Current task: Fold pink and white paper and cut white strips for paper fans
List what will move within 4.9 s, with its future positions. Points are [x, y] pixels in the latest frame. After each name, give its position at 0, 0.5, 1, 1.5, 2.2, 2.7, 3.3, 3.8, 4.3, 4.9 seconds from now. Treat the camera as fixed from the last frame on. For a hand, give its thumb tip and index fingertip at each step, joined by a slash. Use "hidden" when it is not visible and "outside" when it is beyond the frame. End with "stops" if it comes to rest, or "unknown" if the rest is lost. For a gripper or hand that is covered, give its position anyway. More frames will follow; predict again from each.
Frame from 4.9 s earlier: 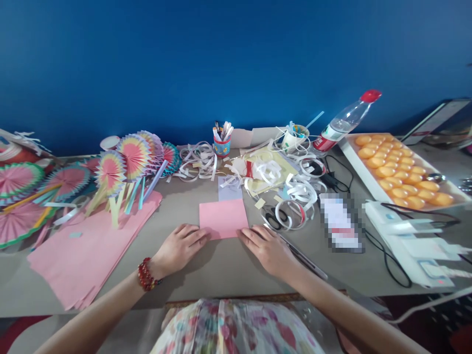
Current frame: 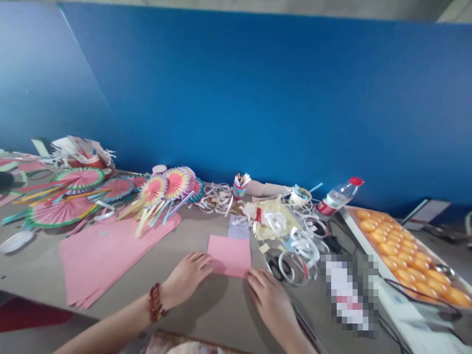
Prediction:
pink pleated paper with yellow and lavender edges: [229, 256] [229, 257] [234, 239] [227, 250] [224, 254] [223, 256] [223, 258] [223, 254] stops
left hand: [206, 277]/[213, 275] [209, 268]/[214, 269] [237, 270]/[234, 252] [214, 255]/[221, 254] [210, 268]/[212, 269] [208, 268]/[208, 269] [208, 261]/[207, 264] [208, 257]/[207, 260] stops
right hand: [254, 290]/[245, 282] [250, 282]/[246, 282] [236, 272]/[235, 272] [244, 271]/[238, 257] [240, 276]/[234, 274] [238, 274]/[236, 276] [235, 268]/[239, 273] [235, 264]/[238, 268] stops

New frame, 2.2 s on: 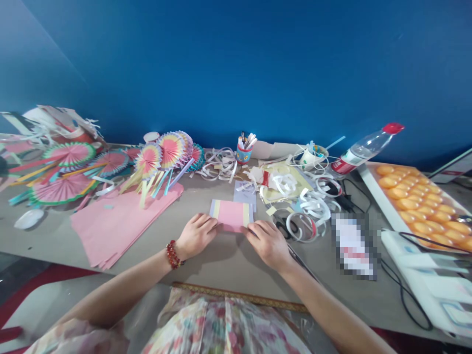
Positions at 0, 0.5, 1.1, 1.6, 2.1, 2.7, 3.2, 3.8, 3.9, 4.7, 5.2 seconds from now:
left hand: [217, 229]/[220, 229] [216, 228]/[216, 229] [216, 223]/[215, 225] [215, 219]/[214, 221] [214, 219]/[213, 221] stops
right hand: [248, 233]/[242, 232] [246, 232]/[244, 233] [243, 227]/[246, 231] [243, 223]/[246, 226] [244, 223]/[246, 225] [243, 224]/[246, 226] [243, 224]/[246, 227] [247, 225]/[248, 227] stops

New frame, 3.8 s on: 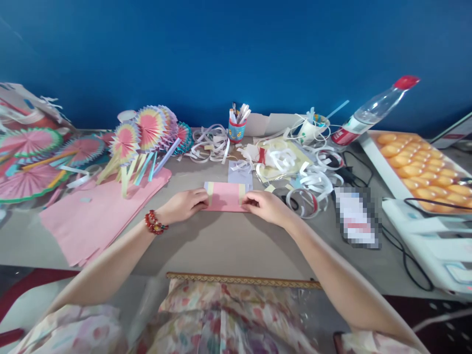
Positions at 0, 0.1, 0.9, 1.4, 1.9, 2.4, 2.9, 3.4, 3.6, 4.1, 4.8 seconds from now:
pink pleated paper with yellow and lavender edges: [225, 196] [225, 196] [226, 196] [225, 196] [226, 196] [226, 195] [226, 195] [226, 194] [226, 193] [226, 197] [216, 201]
left hand: [207, 204]/[205, 209] [207, 203]/[205, 209] [206, 203]/[206, 208] [207, 203]/[205, 209] [202, 205]/[220, 204] [208, 216]/[218, 211] [203, 253]/[214, 215] [230, 246]/[230, 207] [231, 245]/[230, 208] [213, 237]/[217, 209] [225, 220]/[231, 214]
right hand: [245, 206]/[245, 208] [245, 205]/[245, 208] [245, 206]/[246, 208] [245, 206]/[246, 209] [247, 208]/[243, 209] [249, 220]/[245, 218] [254, 222]/[242, 212] [242, 222]/[237, 212] [241, 223]/[237, 216] [249, 216]/[243, 213] [236, 220]/[236, 224]

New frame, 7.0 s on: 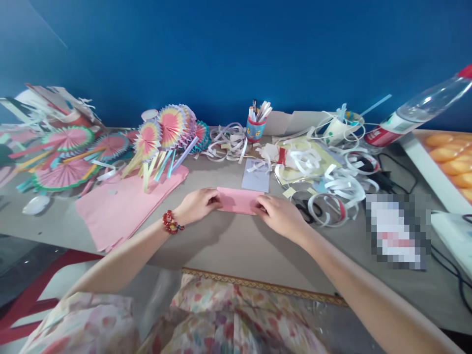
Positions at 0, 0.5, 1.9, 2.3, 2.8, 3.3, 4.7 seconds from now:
left hand: [222, 204]/[219, 205] [223, 201]/[219, 203] [221, 202]/[221, 201] [221, 201]/[220, 202] [220, 201]/[220, 202] [222, 201]/[220, 202] [210, 215]/[224, 209]
right hand: [256, 207]/[256, 207] [256, 207]/[257, 207] [260, 209]/[260, 212] [259, 210]/[263, 214] [259, 211]/[261, 212] [257, 211]/[259, 212] [269, 226]/[255, 217]

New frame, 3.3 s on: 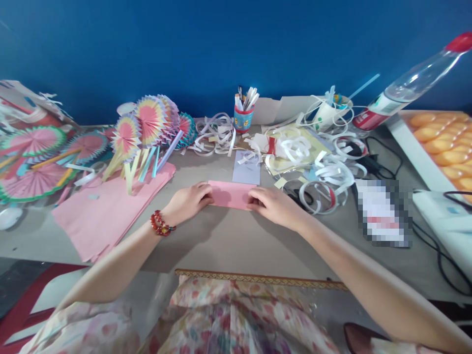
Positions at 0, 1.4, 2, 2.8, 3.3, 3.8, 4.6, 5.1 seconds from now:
pink pleated paper with yellow and lavender edges: [231, 195] [231, 194] [232, 194] [239, 225] [242, 241] [245, 241] [270, 242] [251, 244]
left hand: [212, 198]/[211, 199] [201, 212]/[215, 205] [215, 206]/[214, 204] [209, 215]/[217, 216] [215, 222]/[218, 225] [216, 218]/[218, 221] [261, 236]/[258, 241] [245, 229]/[239, 235]
right hand: [249, 205]/[251, 205] [262, 219]/[248, 211] [255, 210]/[250, 209] [272, 222]/[275, 231] [285, 235]/[288, 244] [291, 239]/[296, 251] [276, 247]/[279, 244] [282, 238]/[286, 250]

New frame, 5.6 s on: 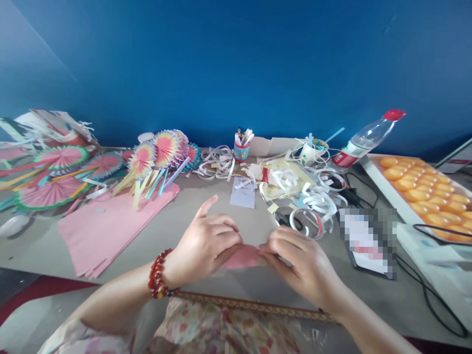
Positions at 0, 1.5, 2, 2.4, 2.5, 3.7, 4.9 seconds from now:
pink pleated paper with yellow and lavender edges: [242, 257] [242, 252] [239, 222] [259, 223] [260, 225] [234, 222] [231, 224]
left hand: [240, 242]/[242, 250] [217, 230]/[223, 231] [231, 245]/[234, 239] [250, 247]/[243, 239] [246, 245]/[242, 241] [214, 228]/[216, 228] [215, 223]/[214, 227]
right hand: [266, 251]/[270, 262] [276, 248]/[277, 258] [260, 243]/[268, 251] [244, 257]/[244, 250] [243, 258]/[239, 247] [258, 236]/[252, 240] [250, 232]/[249, 234]

